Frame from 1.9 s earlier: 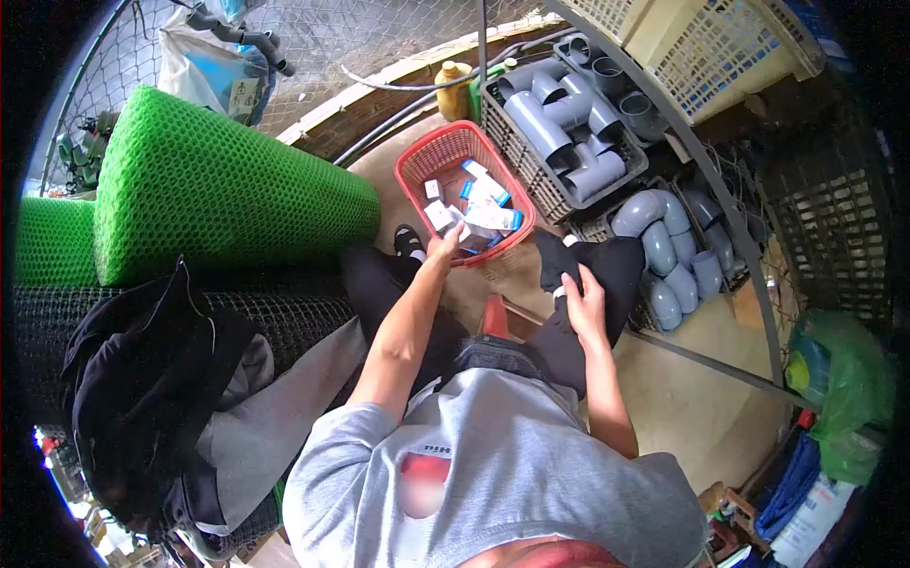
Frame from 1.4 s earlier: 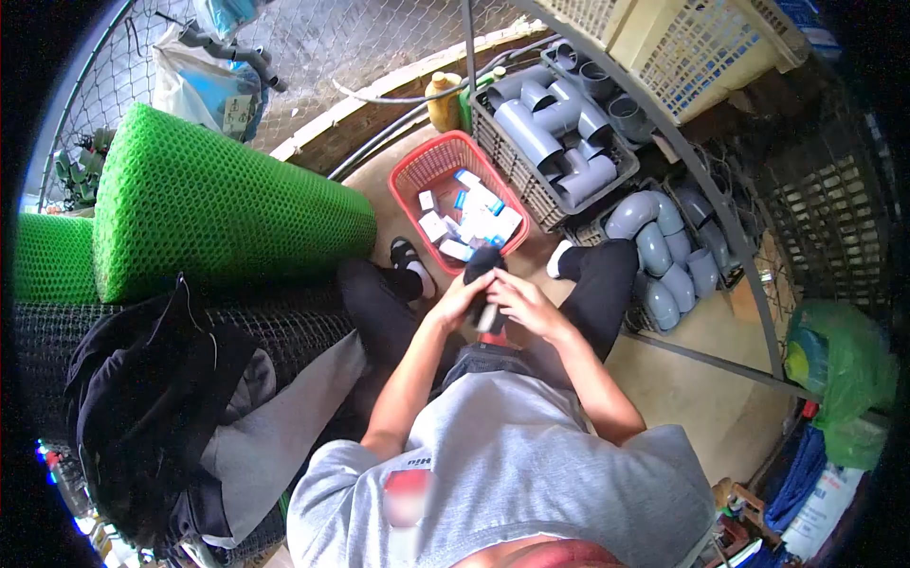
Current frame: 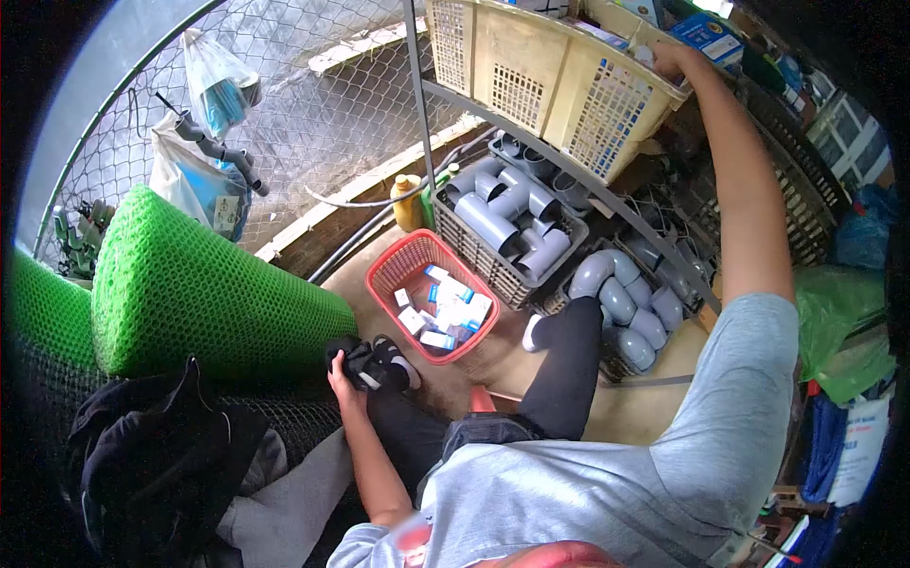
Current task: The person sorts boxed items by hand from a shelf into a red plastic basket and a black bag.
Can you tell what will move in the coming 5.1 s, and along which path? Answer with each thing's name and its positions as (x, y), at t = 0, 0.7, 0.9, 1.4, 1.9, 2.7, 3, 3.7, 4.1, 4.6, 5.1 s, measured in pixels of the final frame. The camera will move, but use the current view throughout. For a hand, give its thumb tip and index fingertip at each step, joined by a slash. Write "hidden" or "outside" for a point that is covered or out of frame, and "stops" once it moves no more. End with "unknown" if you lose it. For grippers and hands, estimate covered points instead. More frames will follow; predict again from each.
black cloth: (361, 365) (375, 304) (458, 286) (420, 292) (463, 307) (459, 348) (465, 344) (445, 381) (462, 319) (424, 352) (366, 378)
white and blue box: (644, 57) (536, 278) (474, 333) (480, 325) (481, 353) (502, 342) (493, 371) (448, 338) (477, 306) stops
left hand: (340, 352)/(346, 345) (358, 299)/(364, 283) (460, 308)/(460, 274) (425, 308)/(426, 285) (475, 336)/(471, 296) (436, 327)/(451, 331) (453, 338)/(466, 340) (431, 341)/(440, 351) (440, 303)/(450, 309) (413, 320)/(417, 315) (332, 358)/(333, 353)
right hand: (651, 73)/(653, 57) (572, 250)/(511, 246) (493, 294)/(462, 294) (505, 291)/(468, 294) (492, 316)/(466, 312) (509, 316)/(486, 318) (486, 345)/(472, 336) (535, 317)/(523, 328) (538, 346)/(528, 350) (688, 71)/(687, 55) (653, 76)/(650, 48)

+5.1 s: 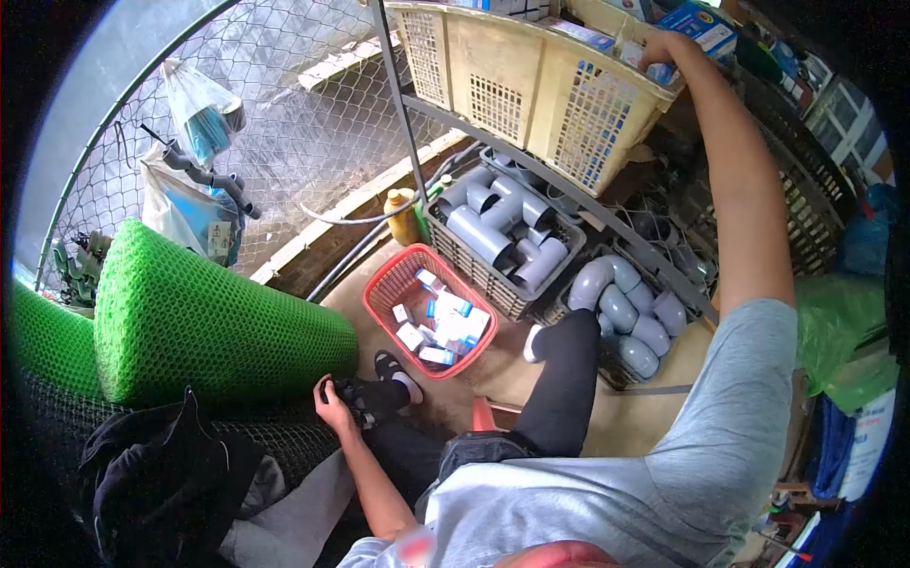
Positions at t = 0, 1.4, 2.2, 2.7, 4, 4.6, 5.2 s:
black cloth: (361, 400) (367, 391) (480, 359) (413, 369) (435, 347) (444, 394) (405, 371)
white and blue box: (630, 53) (635, 39) (366, 374) (423, 409) (407, 376) (415, 364) (408, 388)
left hand: (327, 381)/(328, 376) (337, 370)/(345, 346) (356, 373)/(377, 338) (382, 385)/(416, 362) (416, 388)/(378, 354) (411, 386)/(382, 354) (410, 392)/(397, 359)
right hand: (642, 73)/(638, 44) (657, 73)/(666, 36) (482, 376)/(471, 356) (435, 407)/(424, 389) (439, 381)/(432, 367) (445, 403)/(441, 383) (425, 395)/(412, 361)

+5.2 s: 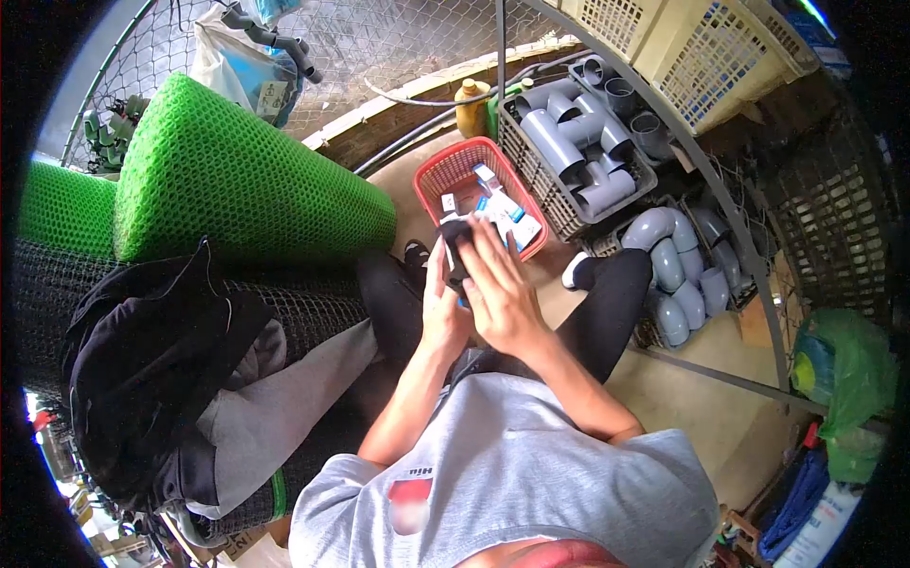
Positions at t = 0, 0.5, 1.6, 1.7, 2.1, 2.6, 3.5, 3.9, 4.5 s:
black cloth: (456, 248) (510, 267) hidden hidden hidden hidden hidden hidden hidden
white and blue box: (452, 270) (476, 245) (529, 260) (532, 252) (575, 232) (567, 236) (566, 237) (558, 237) (553, 236)
small white and blue box: (475, 252) (475, 252) (475, 252) (477, 252) (473, 256) (458, 235) (447, 170) (461, 176) hidden
left hand: (455, 274)/(446, 236) (505, 278)/(437, 218) (493, 234)/(493, 230) (487, 238)/(479, 235) (490, 254)/(477, 247) (467, 231)/(440, 214) (445, 173)/(447, 155) (456, 180)/(465, 164) (454, 197)/(449, 182)
right hand: (471, 281)/(467, 239) (521, 251)/(497, 237) (521, 271)/(528, 262) (526, 265)/(532, 256) (565, 246)/(572, 233) (560, 248)/(567, 237) (557, 248)/(565, 239) (550, 250)/(559, 238) (546, 248)/(554, 235)

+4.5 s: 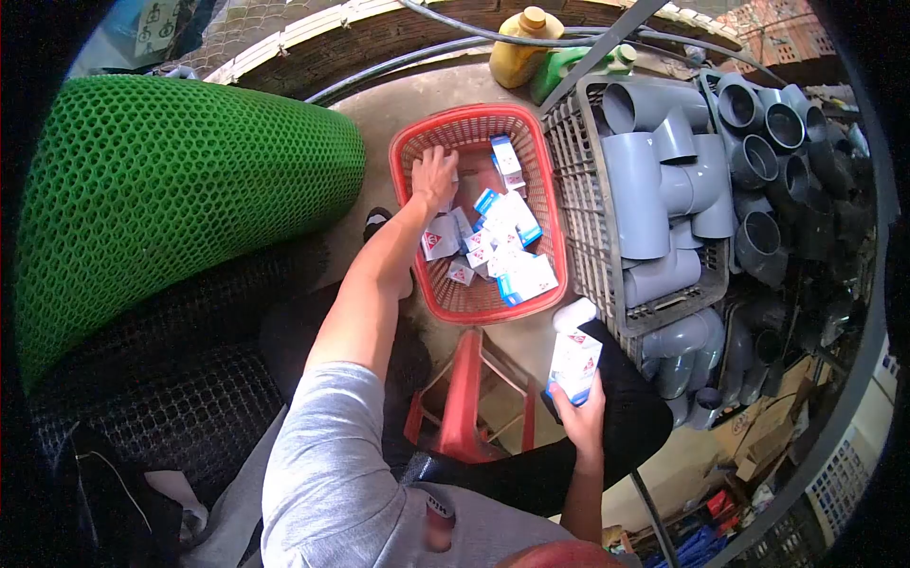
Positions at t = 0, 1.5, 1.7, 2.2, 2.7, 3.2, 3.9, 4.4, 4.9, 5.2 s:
small white and blue box: hidden (465, 167) (473, 168) (476, 173) (453, 175) (446, 152) (438, 167) (433, 176) stops
left hand: (449, 184)/(448, 157) (446, 199)/(443, 188) (457, 181)/(460, 157) (467, 179)/(477, 161) (475, 189)/(483, 181) (447, 170)/(449, 135) (446, 188)/(435, 173) (532, 183)/(501, 139) (529, 186)/(497, 141) (525, 181)/(502, 145)

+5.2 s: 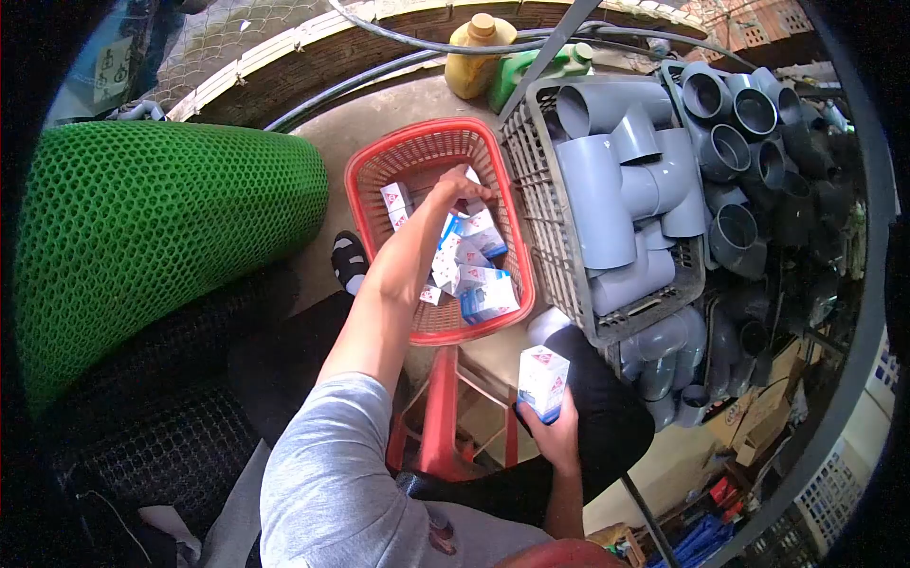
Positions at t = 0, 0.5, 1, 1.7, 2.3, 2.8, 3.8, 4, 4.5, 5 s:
black cloth: hidden hidden hidden hidden hidden (522, 406) (268, 383) (247, 372) (257, 357) (257, 368)
white and blue box: (542, 382) (541, 381) (544, 381) (544, 381) (545, 374) (480, 283) (486, 323) stops
small white and blue box: (471, 180) (457, 173) stops
white and blue box: (485, 233) (485, 233) (475, 229) (400, 175) (430, 184) stops
left hand: (485, 194)/(461, 159) (482, 191)/(439, 168) (474, 239)/(456, 217) (435, 220)/(417, 187) (492, 291)/(484, 274) (490, 288)/(463, 257) (280, 411)/(251, 368) (254, 388)/(231, 351) (256, 376)/(244, 343) (256, 382)/(245, 354)

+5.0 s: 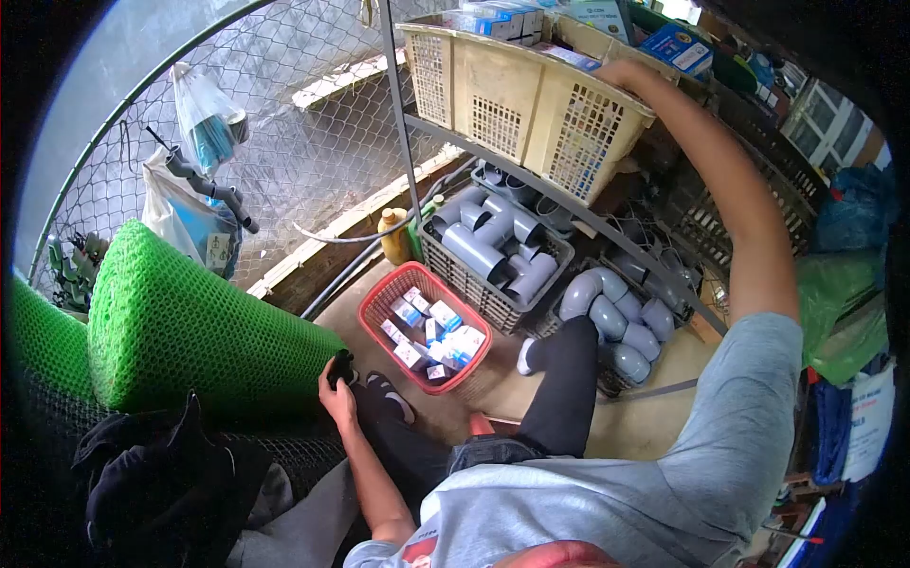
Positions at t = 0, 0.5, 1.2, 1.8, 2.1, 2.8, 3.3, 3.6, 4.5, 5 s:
black cloth: (341, 369) (340, 369) (451, 321) (497, 340) (473, 326) (444, 339) (440, 357) (517, 357) (495, 355) (530, 353)
white and blue box: (569, 58) (573, 57) (483, 337) (480, 320) (495, 342) (490, 374) (497, 369) (487, 349) (520, 369) (497, 347)
left hand: (341, 381)/(334, 361) (339, 380)/(332, 362) (455, 326)/(454, 302) (501, 375)/(511, 345) (483, 367)/(474, 328) (437, 328)/(446, 326) (432, 340)/(437, 341) (491, 376)/(493, 343) (472, 358)/(484, 337) (506, 363)/(512, 337)
right hand: (577, 91)/(581, 81) (581, 63)/(575, 55) (501, 301)/(503, 276) (512, 311)/(484, 293) (498, 324)/(489, 300) (483, 386)/(500, 316) (503, 336)/(479, 328) (502, 336)/(482, 330) (526, 326)/(504, 316) (517, 332)/(497, 332)

